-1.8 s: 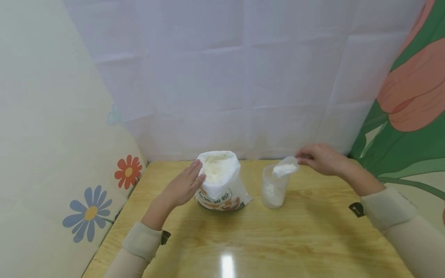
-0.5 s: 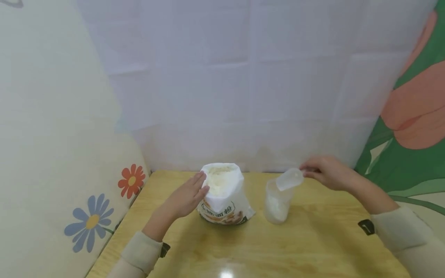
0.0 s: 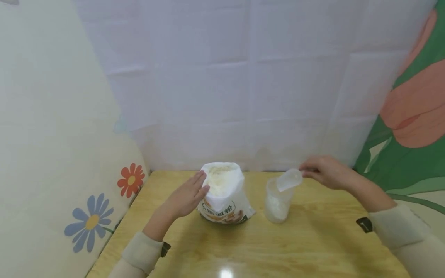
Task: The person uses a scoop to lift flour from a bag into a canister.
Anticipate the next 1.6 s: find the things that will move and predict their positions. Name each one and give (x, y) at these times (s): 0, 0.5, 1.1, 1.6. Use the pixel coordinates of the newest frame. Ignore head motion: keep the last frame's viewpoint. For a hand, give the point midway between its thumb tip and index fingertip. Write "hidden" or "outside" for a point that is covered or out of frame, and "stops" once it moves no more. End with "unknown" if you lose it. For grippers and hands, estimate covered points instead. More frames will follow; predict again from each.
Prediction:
translucent plastic scoop: (290, 180) (286, 177) (268, 165) (245, 165)
right hand: (304, 174) (299, 172) (286, 161) (259, 159)

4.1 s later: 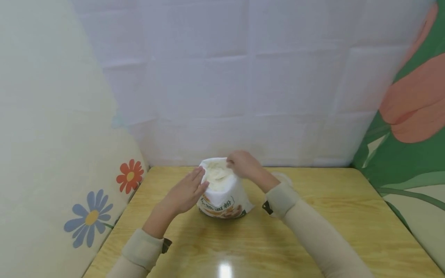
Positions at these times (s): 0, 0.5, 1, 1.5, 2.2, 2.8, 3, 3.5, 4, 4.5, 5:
translucent plastic scoop: (222, 172) (221, 172) (223, 167) (227, 165) (231, 163) (243, 162) (250, 161) (272, 163) (283, 166) (293, 172) (295, 177)
right hand: (228, 165) (229, 165) (235, 161) (240, 161) (245, 160) (259, 159) (267, 160) (290, 162) (303, 166) (314, 173) (317, 178)

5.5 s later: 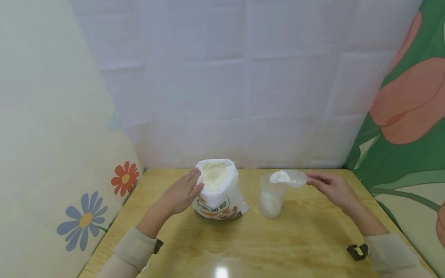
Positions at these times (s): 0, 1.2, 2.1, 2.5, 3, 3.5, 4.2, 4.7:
translucent plastic scoop: (291, 178) (293, 178) (288, 176) (286, 174) (285, 173) (285, 172) (269, 164) (248, 161)
right hand: (311, 179) (312, 176) (303, 174) (301, 172) (299, 170) (298, 167) (284, 160) (262, 156)

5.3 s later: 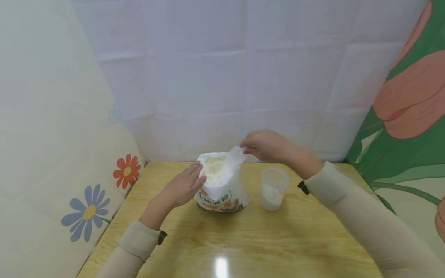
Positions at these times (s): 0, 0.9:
translucent plastic scoop: (236, 158) (226, 163)
right hand: (245, 151) (233, 160)

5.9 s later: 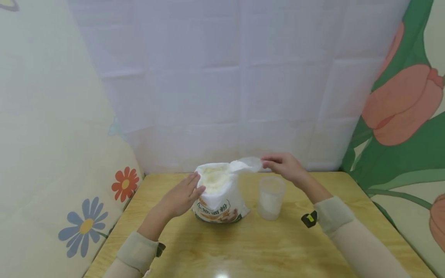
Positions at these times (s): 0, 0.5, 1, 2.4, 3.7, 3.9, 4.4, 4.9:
translucent plastic scoop: (248, 164) (256, 166) (267, 169) (288, 175) (283, 177) stops
right hand: (264, 162) (274, 164) (285, 168) (307, 174) (297, 172) stops

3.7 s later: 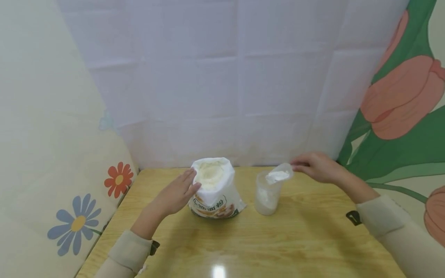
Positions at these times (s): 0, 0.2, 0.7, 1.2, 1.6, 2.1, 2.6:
translucent plastic scoop: (281, 173) (282, 173) (280, 173) (281, 172) (278, 168) (246, 159) (225, 159)
right hand: (295, 168) (295, 169) (292, 168) (293, 166) (292, 162) (261, 153) (234, 151)

